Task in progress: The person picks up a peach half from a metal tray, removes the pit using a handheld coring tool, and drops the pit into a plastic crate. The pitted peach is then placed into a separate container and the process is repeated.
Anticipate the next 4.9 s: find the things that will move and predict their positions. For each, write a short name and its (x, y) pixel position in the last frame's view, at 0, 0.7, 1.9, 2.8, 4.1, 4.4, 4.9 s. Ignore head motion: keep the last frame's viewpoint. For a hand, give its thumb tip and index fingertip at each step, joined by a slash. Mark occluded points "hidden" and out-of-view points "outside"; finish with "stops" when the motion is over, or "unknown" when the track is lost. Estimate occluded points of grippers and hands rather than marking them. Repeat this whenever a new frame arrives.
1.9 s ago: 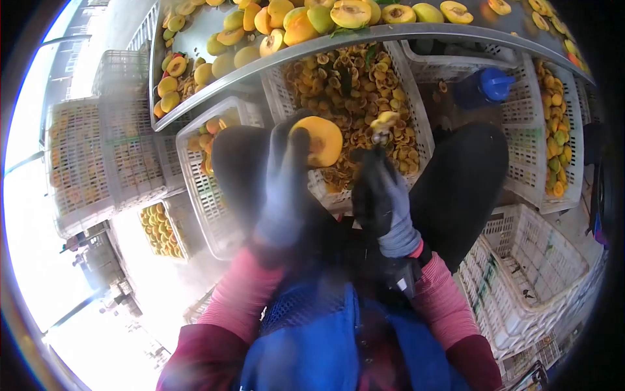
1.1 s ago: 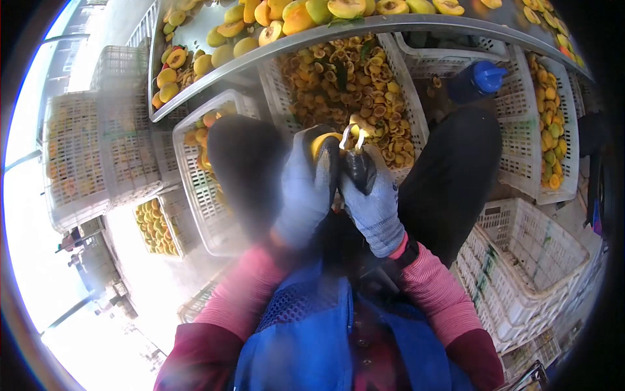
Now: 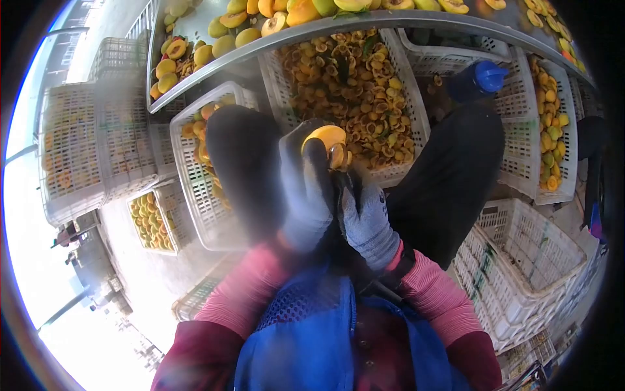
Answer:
metal coring tool: (338, 164) (348, 183) (345, 160) (352, 103) (332, 161) (341, 177) (351, 141)
orange peach half: (327, 146) (347, 150) (188, 158) hidden hidden hidden hidden
yellow-green peach half: (224, 46) (224, 46) (224, 46) (303, 76) (332, 141) (343, 151) hidden
left hand: (314, 144)/(319, 129) (348, 143)/(352, 130) (192, 152)/(186, 141) (299, 95)/(293, 44) (323, 131)/(320, 128) (331, 136)/(336, 140) (181, 109)/(165, 109)
right hand: (338, 185)/(342, 165) (359, 168)/(347, 205) (357, 156)/(343, 183) (350, 135)/(345, 120) (335, 171)/(322, 174) (349, 168)/(334, 198) (358, 148)/(346, 168)

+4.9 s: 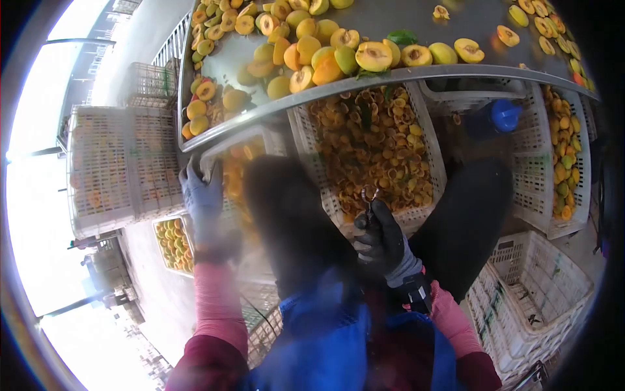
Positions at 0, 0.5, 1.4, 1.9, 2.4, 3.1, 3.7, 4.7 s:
metal coring tool: (370, 200) (376, 179) (364, 205) (365, 220) (384, 208) (364, 181) (346, 196) (356, 223)
yellow-green peach half: (279, 88) (278, 71) (365, 191) (366, 195) (327, 195) hidden hidden hidden
yellow peach half: (235, 100) (235, 100) (235, 100) (235, 100) (235, 100) (250, 86) (333, 181) (354, 200)
peach pit with flesh: hidden hidden hidden hidden (382, 190) (361, 168) hidden hidden
left hand: (215, 161)/(199, 158) (295, 83)/(287, 65) (356, 193)/(356, 167) (373, 196)/(376, 181) (327, 200)/(314, 178) (257, 88)/(251, 84) (335, 181)/(330, 159) (362, 196)/(363, 184)
right hand: (376, 206)/(365, 226) (377, 190)/(367, 206) (361, 229)/(359, 204) (377, 226)/(357, 231) (389, 205)/(383, 228) (374, 188)/(360, 207) (340, 212)/(344, 191) (366, 223)/(353, 235)

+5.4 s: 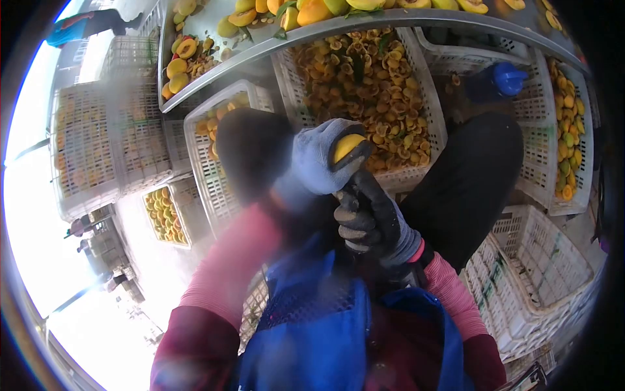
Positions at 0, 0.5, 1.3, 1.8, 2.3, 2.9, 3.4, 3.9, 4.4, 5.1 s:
metal coring tool: (350, 186) (348, 190) (358, 183) (359, 171) (347, 161) (327, 84) (340, 131) (353, 147) (354, 157) (357, 169)
yellow peach half: (349, 150) (346, 153) (364, 156) (215, 184) hidden hidden hidden hidden hidden hidden
yellow-green peach half: (228, 26) (228, 26) (228, 26) (228, 26) (228, 26) (306, 77) (327, 113) (348, 123) (352, 138) (363, 148)
left hand: (359, 150)/(357, 132) (359, 151)/(355, 132) (356, 140)/(371, 141) (228, 181)/(211, 166) (205, 59)/(200, 60) (283, 74)/(305, 60) (315, 111)/(320, 100) (338, 118)/(341, 110) (346, 140)/(338, 110) (354, 131)/(354, 118)
right hand: (362, 173)/(355, 203) (363, 170)/(351, 207) (370, 173)/(367, 203) (372, 166)/(355, 194) (356, 163)/(347, 195) (330, 114)/(312, 111) (344, 158)/(349, 127) (353, 163)/(358, 140) (353, 181)/(359, 157) (359, 196)/(358, 171)

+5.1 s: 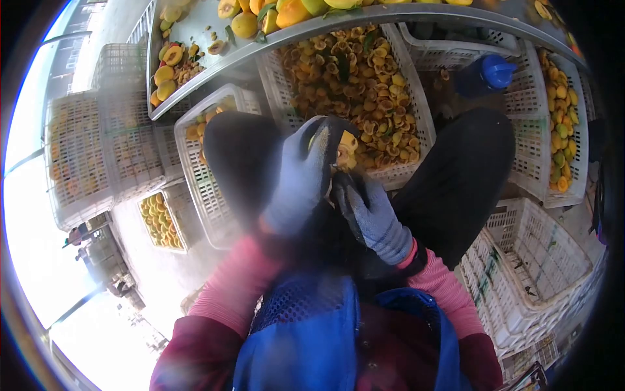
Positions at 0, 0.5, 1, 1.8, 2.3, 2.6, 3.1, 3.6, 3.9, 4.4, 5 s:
metal coring tool: (339, 170) (343, 174) (367, 169) (347, 132) (331, 114) (319, 134) (355, 125) (340, 149) (343, 161) (348, 160) (342, 167)
yellow-green peach half: (343, 149) (332, 153) (316, 151) hidden hidden hidden hidden hidden hidden hidden hidden
yellow-orange peach half: (244, 25) (244, 25) (244, 25) (245, 19) (292, 103) (312, 119) (326, 127) (336, 132) (345, 140) (336, 139) (334, 151)
peach pit with flesh: hidden hidden (366, 148) (345, 124) hidden hidden hidden hidden hidden hidden hidden
left hand: (333, 133)/(334, 119) (340, 150)/(343, 134) (330, 157)/(312, 132) (251, 31)/(237, 16) (278, 103)/(293, 71) (317, 136)/(309, 101) (322, 124)/(320, 109) (316, 128)/(319, 112) (335, 146)/(329, 125) (335, 140)/(336, 118) (330, 152)/(332, 137)
right hand: (341, 196)/(339, 172) (350, 178)/(339, 207) (381, 160)/(371, 199) (353, 143)/(341, 172) (320, 162)/(316, 148) (329, 161)/(321, 155) (341, 157)/(350, 133) (337, 178)/(351, 150) (342, 189)/(345, 165) (346, 175)/(334, 192) (348, 174)/(338, 208)

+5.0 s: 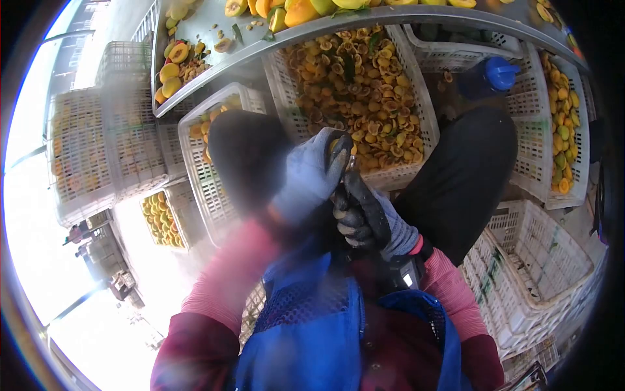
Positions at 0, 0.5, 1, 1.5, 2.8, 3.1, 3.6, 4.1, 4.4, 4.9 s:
metal coring tool: (350, 164) (343, 181) (345, 185) (350, 171) (375, 105) (373, 110) (346, 150) (352, 170) (352, 171) (351, 188)
yellow-orange peach half: (342, 149) (340, 160) (344, 160) (240, 179) hidden hidden hidden hidden hidden hidden
large yellow peach half: outside outside outside outside (349, 79) (335, 130) (340, 136) (354, 149) (352, 149) (355, 160)
left hand: (338, 149)/(339, 135) (339, 163)/(342, 142) (331, 142)/(341, 145) (232, 172)/(236, 151) (356, 102)/(338, 31) (345, 135)/(335, 95) (315, 125)/(327, 114) (341, 131)/(347, 129) (345, 137)/(352, 128) (348, 145)/(353, 135)
right hand: (356, 171)/(346, 205) (351, 178)/(344, 209) (355, 175)/(345, 209) (362, 176)/(353, 206) (383, 125)/(362, 130) (359, 144)/(349, 125) (341, 178)/(352, 150) (349, 193)/(352, 167) (356, 186)/(346, 181) (367, 179)/(355, 211)

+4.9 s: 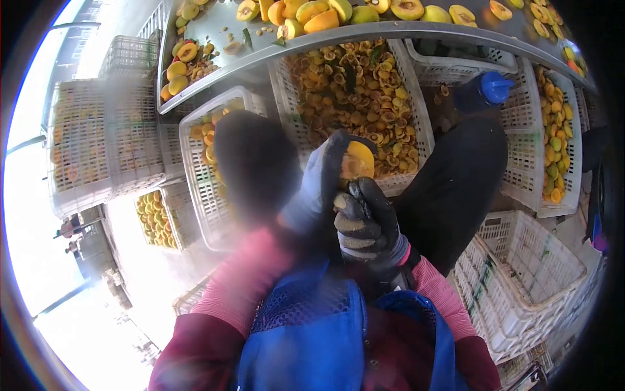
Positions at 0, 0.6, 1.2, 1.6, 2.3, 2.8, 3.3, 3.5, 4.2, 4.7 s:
metal coring tool: (353, 187) (347, 158) (394, 119) (408, 102) (347, 152) (345, 163) (354, 180) (348, 181) (353, 136) (339, 129)
large orange peach half: (321, 21) (321, 21) (347, 31) (381, 103) (324, 142) (344, 147) (361, 155) (331, 150) hidden hidden
yellow peach half: hidden hidden hidden (278, 32) (278, 32) (278, 32) (278, 32) (278, 32) (285, 25) (337, 112)
peach pit with flesh: hidden (346, 148) (394, 110) (411, 96) hidden hidden hidden hidden hidden hidden
left hand: (352, 147)/(356, 139) (269, 47)/(258, 41) (336, 45)/(352, 11) (373, 120)/(354, 80) (319, 130)/(317, 123) (332, 143)/(335, 129) (345, 141)/(353, 138) (314, 133)/(335, 140) (295, 25)/(279, 23) (322, 120)/(311, 98)
right hand: (368, 179)/(357, 208) (356, 165)/(341, 186) (390, 131)/(370, 145) (395, 120)/(378, 121) (350, 178)/(343, 171) (350, 184)/(349, 166) (363, 172)/(350, 204) (360, 169)/(348, 204) (359, 144)/(346, 168) (341, 149)/(349, 125)

